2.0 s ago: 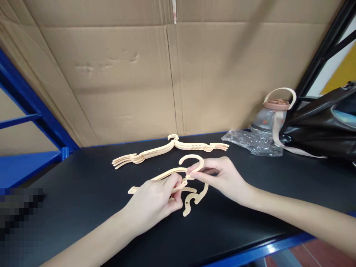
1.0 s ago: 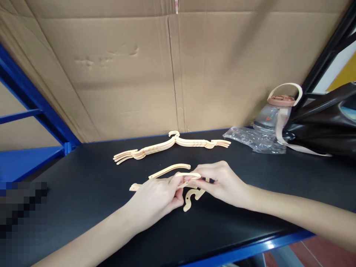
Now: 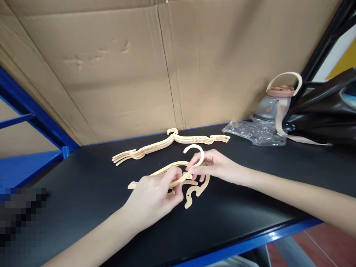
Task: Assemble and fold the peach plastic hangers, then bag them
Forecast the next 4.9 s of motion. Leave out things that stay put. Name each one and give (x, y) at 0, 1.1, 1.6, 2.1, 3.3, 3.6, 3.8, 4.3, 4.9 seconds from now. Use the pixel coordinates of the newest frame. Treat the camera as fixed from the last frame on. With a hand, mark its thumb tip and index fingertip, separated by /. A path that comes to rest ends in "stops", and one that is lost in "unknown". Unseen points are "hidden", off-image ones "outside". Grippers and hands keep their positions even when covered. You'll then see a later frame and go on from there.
peach hanger hook: (200, 154) (141, 131) (156, 133) (157, 132) (179, 145) (176, 146) (182, 146) (189, 151) (189, 155)
peach curved hanger arm: (170, 185) hidden (137, 168) hidden (163, 177) (162, 176) (161, 179) hidden hidden
peach curved hanger arm: (169, 167) (169, 167) (173, 169) (177, 157) (204, 172) (205, 167) (205, 172) stops
left hand: (176, 183)/(178, 182) (154, 148)/(152, 157) (160, 152)/(160, 156) (163, 152)/(163, 157) (185, 173)/(187, 172) (184, 171)/(184, 174) (182, 171)/(184, 174) (185, 179)/(188, 180) (186, 180)/(185, 183)
right hand: (189, 172)/(187, 173) (188, 169)/(185, 161) (188, 161)/(189, 160) (196, 150)/(197, 149) (190, 178)/(182, 171) (190, 175)/(187, 171) (190, 179)/(187, 177) (192, 187)/(185, 181) (192, 186)/(188, 183)

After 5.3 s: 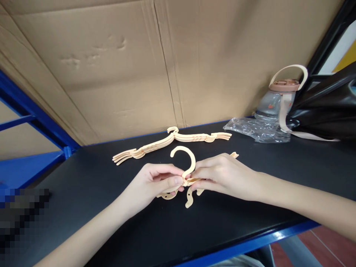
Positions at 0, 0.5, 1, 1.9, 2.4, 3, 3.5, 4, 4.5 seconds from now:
peach hanger hook: (189, 154) (195, 161) (191, 154) (187, 145) (199, 122) (214, 110) (204, 115) (223, 116) (238, 108)
peach curved hanger arm: hidden (165, 184) (164, 182) (173, 183) (175, 165) (185, 150) (183, 158) (199, 162) (204, 148)
peach curved hanger arm: (208, 174) (210, 174) (207, 176) (205, 171) (206, 158) (218, 142) (217, 140) (252, 161) (254, 150)
peach notched hanger end piece: (172, 194) (172, 194) (172, 194) (172, 194) (172, 194) (172, 194) (172, 194) (172, 194) (171, 182)
left hand: (186, 179)/(188, 183) (188, 180)/(187, 189) (189, 174)/(188, 180) (181, 171)/(189, 168) (176, 171)/(178, 172) (169, 162)/(172, 163) (168, 163)/(166, 178) (178, 174)/(179, 186) (170, 193)/(164, 196)
right hand: (192, 188)/(189, 186) (191, 190)/(191, 192) (186, 181)/(196, 187) (186, 175)/(193, 183) (196, 148)/(199, 162) (206, 129)/(211, 144) (205, 136)/(207, 138) (192, 176)/(181, 172) (201, 151)/(195, 151)

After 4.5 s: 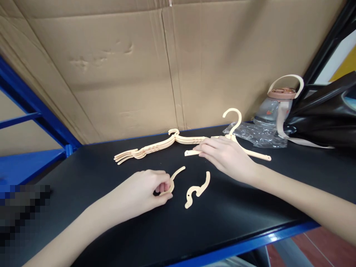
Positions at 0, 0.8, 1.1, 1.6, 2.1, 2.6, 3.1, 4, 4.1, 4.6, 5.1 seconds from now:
peach hanger hook: (238, 113) (241, 126) (244, 129) (240, 133) (239, 131) (237, 132) (234, 132) (239, 132) (240, 133) (238, 134) (236, 134)
peach curved hanger arm: (205, 151) (201, 161) (201, 164) (201, 170) (200, 171) (201, 173) (202, 174) (202, 167) (203, 166) (203, 165) (201, 170)
peach curved hanger arm: (252, 154) (248, 165) (242, 159) (234, 154) (234, 154) (231, 152) (235, 151) (253, 172) (254, 172) (248, 166) (248, 173)
peach notched hanger end piece: (172, 182) (156, 157) (157, 162) (165, 170) (164, 170) (166, 174) (169, 176) (163, 166) (162, 165) (168, 149) hidden
left hand: (171, 193)/(165, 196) (173, 164)/(173, 161) (179, 171)/(180, 168) (183, 184)/(188, 181) (182, 181)/(189, 179) (184, 183)/(191, 183) (186, 186)/(193, 186) (184, 171)/(183, 179) (183, 168)/(182, 180) (182, 180)/(183, 189) (177, 173)/(179, 169)
right hand: (201, 153)/(196, 153) (196, 165)/(195, 165) (196, 168)/(197, 169) (196, 175)/(197, 178) (197, 177)/(197, 180) (198, 178)/(199, 184) (199, 180)/(200, 186) (195, 170)/(198, 171) (194, 168)/(198, 169) (193, 168)/(194, 167) (191, 173)/(188, 172)

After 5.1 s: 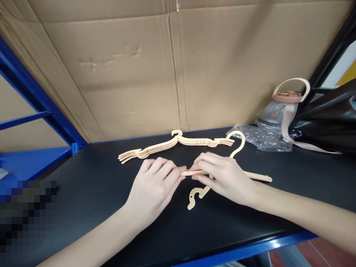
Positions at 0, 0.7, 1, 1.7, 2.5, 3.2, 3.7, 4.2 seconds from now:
peach hanger hook: (241, 136) (190, 105) (179, 102) (176, 106) (133, 143) (130, 160) (132, 162) (131, 163)
peach curved hanger arm: (205, 171) (174, 139) (162, 133) (160, 142) (126, 182) (121, 184) (120, 185) (118, 187)
peach curved hanger arm: (253, 176) (219, 126) (203, 125) (194, 139) (173, 169) (174, 168) (173, 171) (172, 172)
peach notched hanger end piece: hidden hidden hidden hidden (93, 186) (81, 186) (79, 187) (78, 191)
peach notched hanger end piece: (201, 192) (195, 189) (217, 140) (223, 138) (213, 159) (200, 163) (198, 165) (197, 166)
left hand: (181, 173)/(183, 170) (157, 152)/(158, 153) (146, 143)/(147, 145) (146, 146)/(148, 135) (176, 175)/(188, 168) (175, 172)/(182, 170) (173, 175)/(183, 173) (171, 176)/(182, 174)
right hand: (195, 174)/(192, 173) (196, 190)/(196, 192) (209, 143)/(213, 141) (208, 142)/(205, 143) (206, 152)/(204, 160) (201, 161)/(199, 167) (200, 167)/(197, 171) (207, 169)/(200, 170)

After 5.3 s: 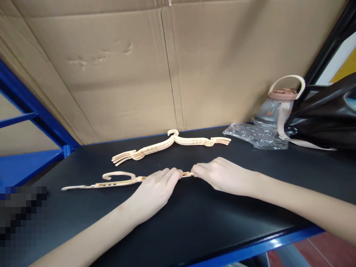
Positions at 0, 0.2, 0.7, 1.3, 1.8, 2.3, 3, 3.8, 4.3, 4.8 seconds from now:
peach hanger hook: (122, 174) (127, 167) (132, 123) (170, 73) (171, 104) (172, 117) (173, 128) stops
peach curved hanger arm: (114, 184) (116, 185) (113, 175) (144, 119) (152, 131) (157, 139) (158, 143) stops
peach curved hanger arm: (164, 176) (165, 176) (170, 156) (190, 121) (190, 128) (191, 134) (192, 137) stops
peach notched hanger end piece: (80, 187) (79, 190) (75, 192) (104, 127) (124, 141) (133, 146) (134, 150) (122, 152) stops
peach notched hanger end piece: (195, 174) (199, 173) (208, 157) (223, 128) (220, 130) (217, 134) (218, 136) stops
left hand: (173, 179)/(179, 180) (172, 178)/(181, 177) (167, 170)/(181, 156) (121, 132)/(120, 120) (135, 141)/(135, 141) (142, 145)/(142, 147) (145, 150)/(144, 150) (159, 156)/(152, 133) (182, 193)/(183, 163) (182, 193)/(184, 165)
right hand: (202, 173)/(200, 178) (197, 173)/(196, 176) (195, 166)/(201, 166) (212, 135)/(218, 133) (210, 137)/(215, 131) (209, 139)/(212, 135) (209, 140)/(211, 138) (204, 144)/(201, 132) (192, 185)/(186, 161) (193, 185)/(186, 162)

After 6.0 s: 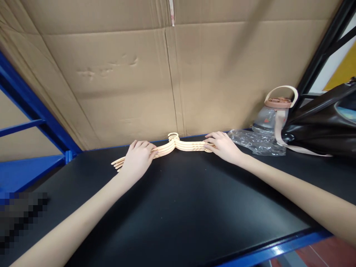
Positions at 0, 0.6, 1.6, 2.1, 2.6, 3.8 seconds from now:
peach hanger hook: (175, 134) (209, 119) (205, 122) (200, 129) (164, 109) (193, 115)
peach curved hanger arm: (160, 148) (183, 155) (184, 160) (187, 164) (162, 145) (170, 146)
peach curved hanger arm: (192, 143) (222, 157) (218, 155) (215, 160) (192, 129) (202, 148)
peach notched hanger end piece: (123, 159) (136, 162) (160, 143) hidden hidden (155, 144)
peach notched hanger end piece: hidden (259, 167) (260, 160) (257, 164) (224, 118) hidden
left hand: (156, 149)/(156, 151) (173, 160)/(176, 156) (169, 153)/(163, 139) (180, 172)/(183, 166) (160, 150)/(165, 141) (161, 148)/(159, 148)
right hand: (205, 144)/(204, 143) (202, 152)/(207, 155) (202, 152)/(213, 157) (199, 159)/(207, 164) (215, 134)/(221, 142) (208, 152)/(199, 147)

